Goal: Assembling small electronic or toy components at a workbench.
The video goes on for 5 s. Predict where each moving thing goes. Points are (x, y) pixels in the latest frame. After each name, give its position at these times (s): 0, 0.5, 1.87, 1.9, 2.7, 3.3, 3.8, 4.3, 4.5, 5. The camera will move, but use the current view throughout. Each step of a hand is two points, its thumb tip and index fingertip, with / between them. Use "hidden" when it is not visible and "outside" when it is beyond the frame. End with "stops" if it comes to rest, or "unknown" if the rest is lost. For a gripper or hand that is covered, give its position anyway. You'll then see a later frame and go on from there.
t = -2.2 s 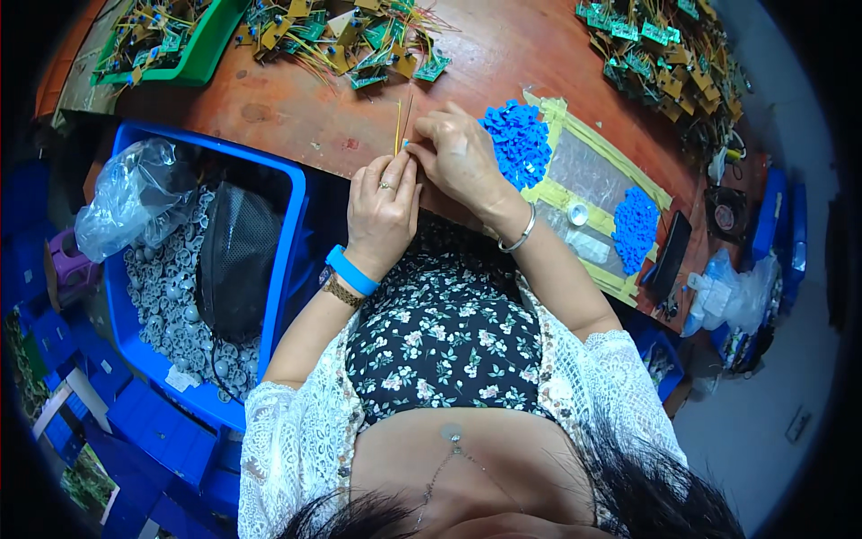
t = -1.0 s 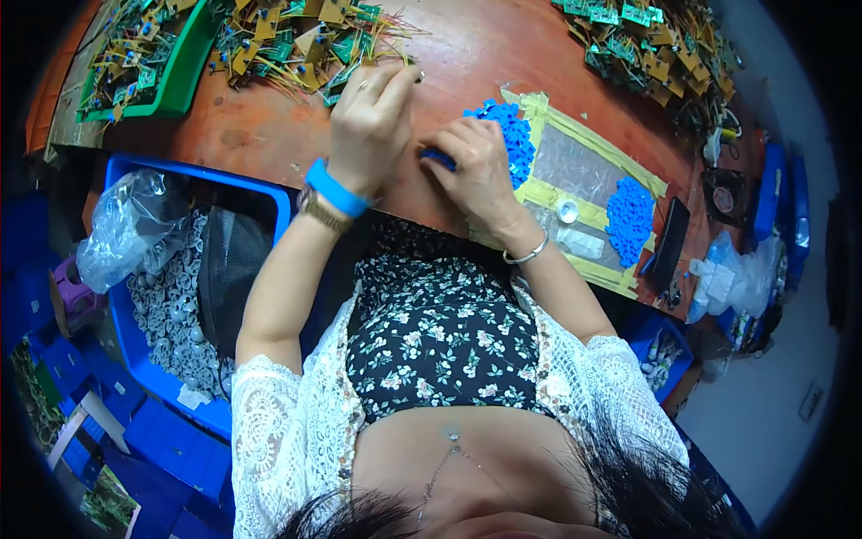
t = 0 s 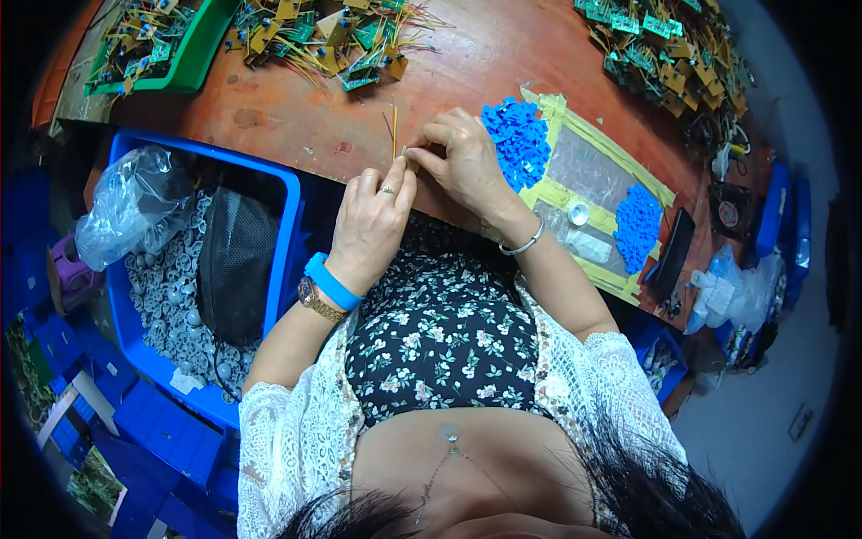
small wired circuit board: (396, 66) (396, 66) (402, 72) (401, 70) (375, 105) (393, 156) (392, 156) (389, 155) (387, 153) outside
small blue plastic cap: hidden hidden hidden hidden hidden (413, 161) (396, 152) (390, 158) (388, 160) hidden
left hand: (398, 201)/(409, 167) (405, 203)/(411, 166) (408, 76)/(389, 63) (409, 74)/(388, 62) (364, 141)/(375, 103) (391, 203)/(395, 165) (389, 205)/(395, 168) (389, 205)/(394, 167) (388, 202)/(393, 165) outside
right hand: (414, 153)/(425, 147) (411, 155)/(424, 152) (463, 122)/(466, 112) (461, 115)/(466, 106) (420, 173)/(414, 162) (423, 168)/(428, 159) (409, 156)/(418, 150) (397, 153)/(409, 150) (400, 151)/(411, 147) (436, 120)/(434, 113)

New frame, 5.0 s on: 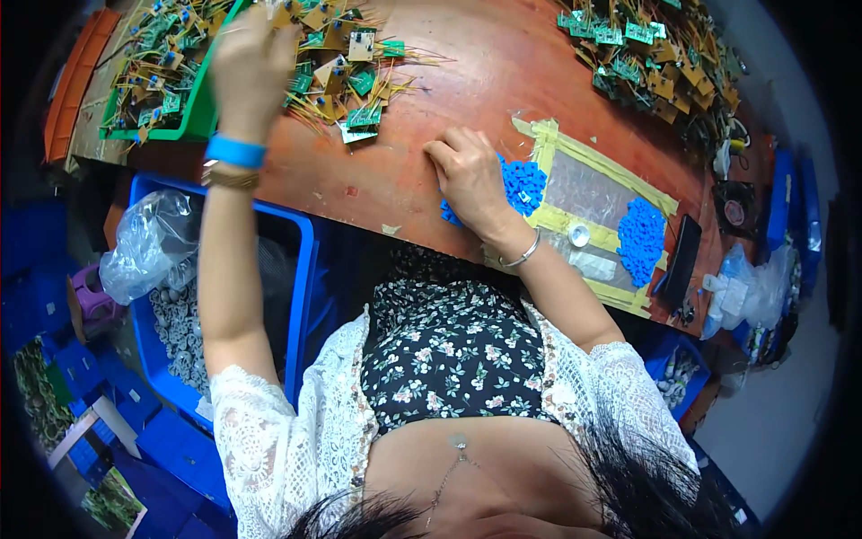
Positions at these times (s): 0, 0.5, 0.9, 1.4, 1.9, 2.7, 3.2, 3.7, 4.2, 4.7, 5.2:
small wired circuit board: (361, 46) (366, 94) (371, 136) (379, 190) (378, 198) (397, 207) (399, 203) (398, 203) (397, 203) hidden hidden
small wired circuit board: hidden hidden hidden hidden hidden hidden hidden hidden hidden (416, 32) (402, 115)
left hand: (289, 32)/(278, 5) (366, 36)/(367, 17) (367, 41)/(370, 25) (384, 220)/(391, 200) (390, 237)/(397, 207) (403, 250)/(409, 221) (408, 248)/(413, 217) (413, 252)/(411, 222) (409, 245)/(408, 213) outside (399, 17)/outside
right hand: (435, 156)/(432, 149) (425, 200)/(424, 191) (444, 187)/(443, 181) (425, 196)/(425, 188) (418, 214)/(417, 204) (424, 202)/(427, 193) (410, 202)/(421, 198) (400, 202)/(413, 198) (405, 200)/(417, 199) (445, 171)/(440, 164) (445, 176)/(438, 171)

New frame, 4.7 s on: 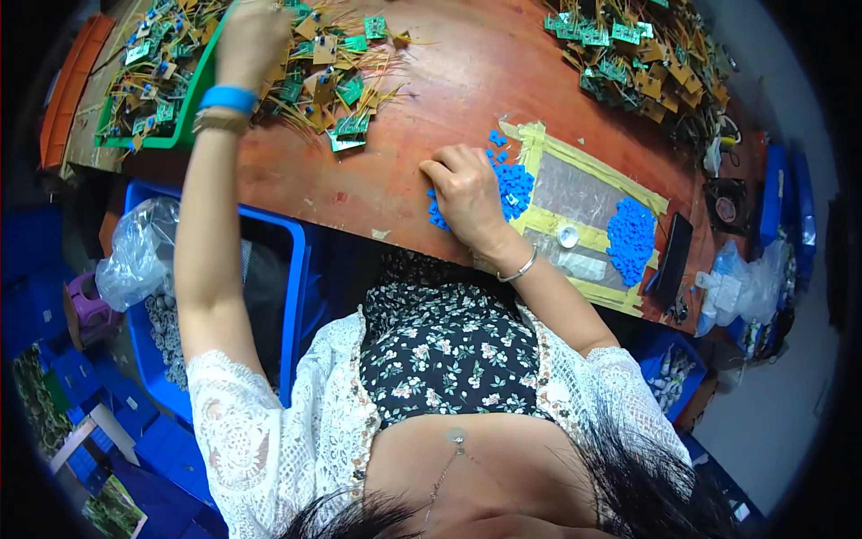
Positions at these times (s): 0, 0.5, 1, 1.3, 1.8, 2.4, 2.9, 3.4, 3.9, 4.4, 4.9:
small wired circuit board: (400, 39) (388, 122) (380, 201) (386, 199) (396, 216) (375, 204) (387, 212) (390, 210) (219, 82) hidden hidden
small blue plastic cap: hidden hidden hidden hidden hidden (417, 198) (385, 213) hidden hidden hidden hidden
left hand: (277, 8)/outside (383, 24)/outside (378, 228)/(381, 216) (384, 230)/(385, 220) (384, 239)/(389, 219) (379, 238)/(384, 216) (397, 251)/(398, 226) (399, 254)/(400, 227) (230, 126)/(218, 100) (362, 128)/(359, 108) (356, 123)/(356, 107)
right hand: (432, 177)/(427, 170) (432, 181)/(425, 177) (419, 215)/(412, 207) (431, 214)/(423, 206) (418, 211)/(419, 202) (422, 208)/(425, 197) (394, 214)/(400, 207) (391, 212)/(404, 209) (476, 150)/(484, 127) (445, 174)/(441, 155) (422, 166)/(428, 164)

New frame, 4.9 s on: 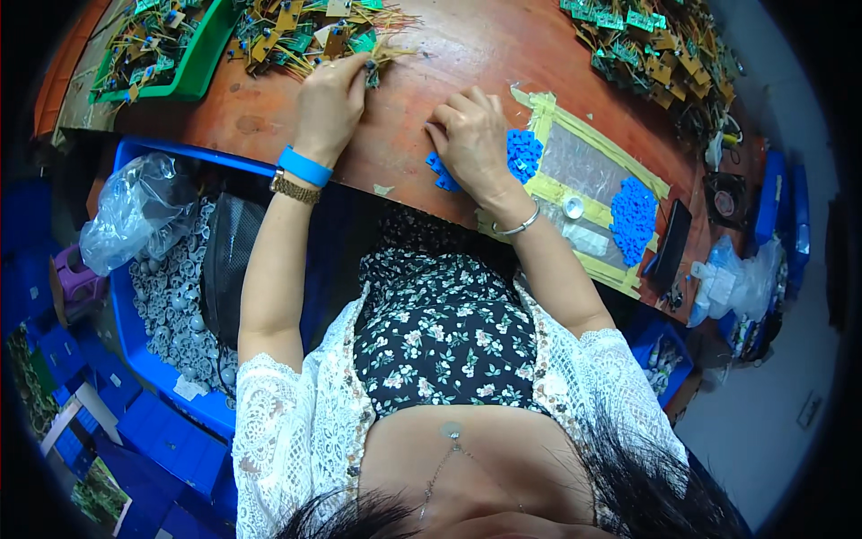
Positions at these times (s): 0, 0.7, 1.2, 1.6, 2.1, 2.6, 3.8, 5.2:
small wired circuit board: (370, 65) (377, 156) (392, 162) (391, 163) (389, 161) (389, 163) hidden hidden
small wired circuit board: (354, 101) (354, 101) (354, 101) (354, 101) (354, 101) (354, 101) (354, 101) (372, 155)
small blue plastic cap: hidden (409, 157) (410, 159) (416, 160) (412, 165) (390, 160) hidden hidden
left hand: (371, 76)/(373, 62) (376, 198)/(381, 178) (385, 203)/(394, 177) (388, 202)/(396, 177) (388, 201)/(396, 164) (391, 203)/(397, 173) (329, 86)/(325, 54) (381, 198)/(383, 164)
right hand: (433, 126)/(440, 123) (422, 171)/(417, 163) (417, 164)/(423, 159) (424, 168)/(429, 158) (419, 167)/(426, 162) (397, 162)/(405, 153) (462, 118)/(466, 112) (426, 163)/(426, 157)

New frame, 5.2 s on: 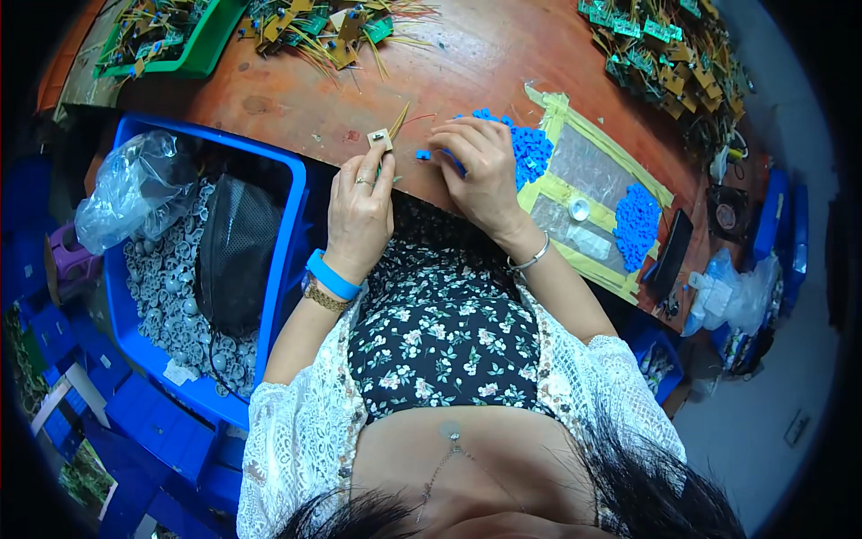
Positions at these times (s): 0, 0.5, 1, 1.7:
small blue plastic cap: (423, 155) (396, 151) hidden hidden
left hand: (385, 188)/(390, 154) (386, 193)/(394, 163) (356, 190)/(377, 160) (346, 169)/(367, 144)
right hand: (434, 155)/(434, 149) (405, 154)/(415, 147) (368, 140)/(375, 137) (377, 136)/(383, 129)

